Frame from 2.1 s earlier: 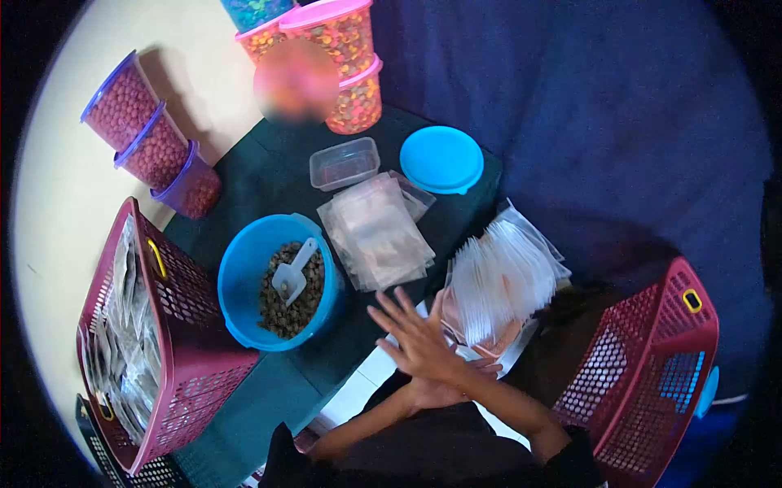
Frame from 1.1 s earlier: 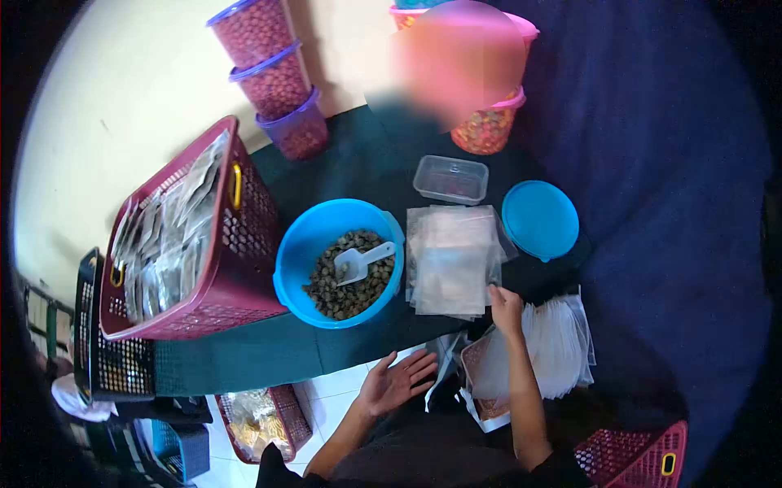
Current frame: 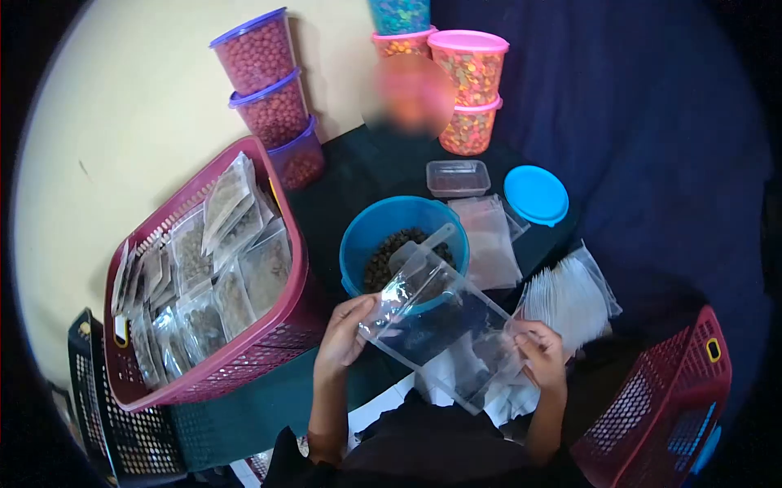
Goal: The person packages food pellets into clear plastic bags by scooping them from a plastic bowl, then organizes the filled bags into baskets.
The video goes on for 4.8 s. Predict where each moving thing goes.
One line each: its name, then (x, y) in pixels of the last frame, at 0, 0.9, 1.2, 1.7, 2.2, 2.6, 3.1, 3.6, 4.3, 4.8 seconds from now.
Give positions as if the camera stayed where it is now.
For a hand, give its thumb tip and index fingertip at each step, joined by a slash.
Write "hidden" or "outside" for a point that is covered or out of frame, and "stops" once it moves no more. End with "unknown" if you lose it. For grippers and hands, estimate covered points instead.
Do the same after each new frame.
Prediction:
clear zip bag: (442, 327) (454, 340) (483, 332) (521, 351) (484, 364) (366, 363) (386, 360) (333, 383) (364, 394) (374, 359)
left hand: (361, 299)/(391, 292) (448, 365)/(438, 365) (477, 350)/(463, 355) (514, 393)/(526, 314) (482, 398)/(487, 328) (350, 359)/(278, 327) (418, 385)/(346, 340) (303, 421)/(250, 351) (322, 469)/(275, 397) (333, 462)/(286, 378)
right hand: (519, 339)/(513, 328) (512, 352)/(515, 347) (504, 343)/(506, 348) (520, 338)/(520, 330) (489, 372)/(494, 344) (470, 365)/(469, 352) (415, 367)/(397, 343) (416, 361)/(399, 353) (430, 363)/(415, 366) (444, 333)/(426, 332)

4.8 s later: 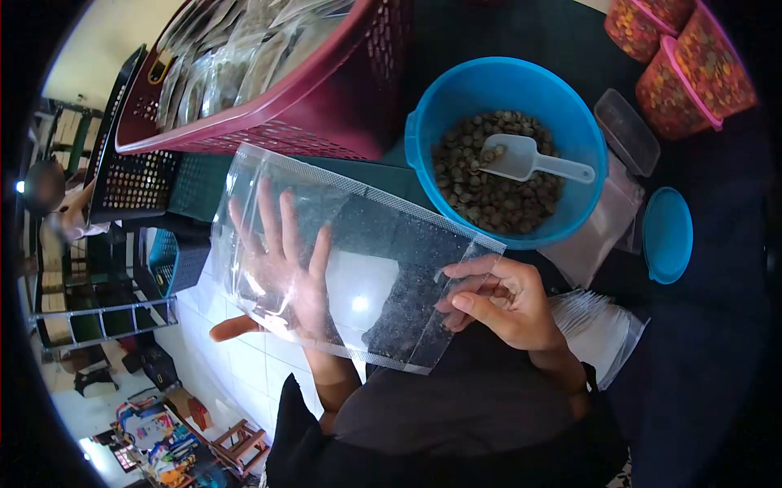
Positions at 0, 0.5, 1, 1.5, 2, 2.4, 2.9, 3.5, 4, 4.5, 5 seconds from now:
clear zip bag: (348, 259) (372, 254) (526, 166) (650, 330) hidden hidden hidden hidden hidden hidden hidden
clear zip bag: (601, 232) (601, 232) (601, 232) (601, 232) (601, 232) (601, 232) (598, 232) (632, 149) (475, 152) (414, 212) (354, 215)
left hand: (212, 336)/(235, 200) (233, 362)/(237, 196) (274, 316)/(305, 159) (359, 248)/(425, 111) (399, 212)/(462, 139) (399, 236)/(455, 155) (410, 256)/(470, 178) (562, 260)/(571, 183) (265, 145)/(379, 97) (310, 176)/(341, 164) (302, 235)/(301, 232)
right hand: (462, 302)/(447, 275) (493, 301)/(481, 278) (593, 290)/(588, 278) (619, 373)/(623, 371) (563, 383)/(575, 380) (594, 282)/(604, 284) (605, 283)/(607, 280) (648, 264)/(639, 243) (555, 245)/(537, 226) (541, 272)/(529, 262) (412, 281)/(420, 269)

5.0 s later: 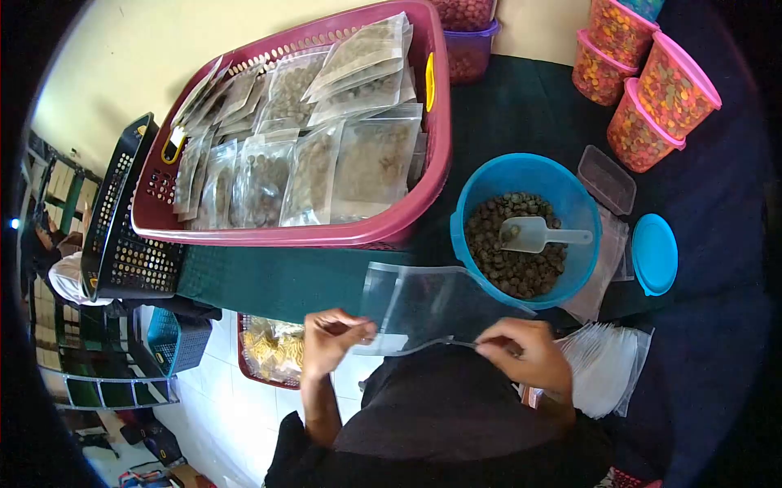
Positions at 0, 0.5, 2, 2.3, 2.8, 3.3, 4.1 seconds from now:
clear zip bag: (434, 307) (436, 293) (446, 310) (450, 306) (420, 293) (434, 309) (430, 328)
left hand: (371, 327)/(369, 324) (408, 325)/(411, 297) (428, 308)/(440, 306) (432, 313)/(439, 306) (401, 315)/(396, 296) (448, 365)/(452, 281) (433, 369)/(435, 294)
right hand: (483, 348)/(485, 339) (413, 324)/(423, 323) (445, 286)/(444, 317) (440, 307)/(443, 314) (455, 303)/(466, 306) (447, 321)/(456, 319) (457, 335)/(470, 330)

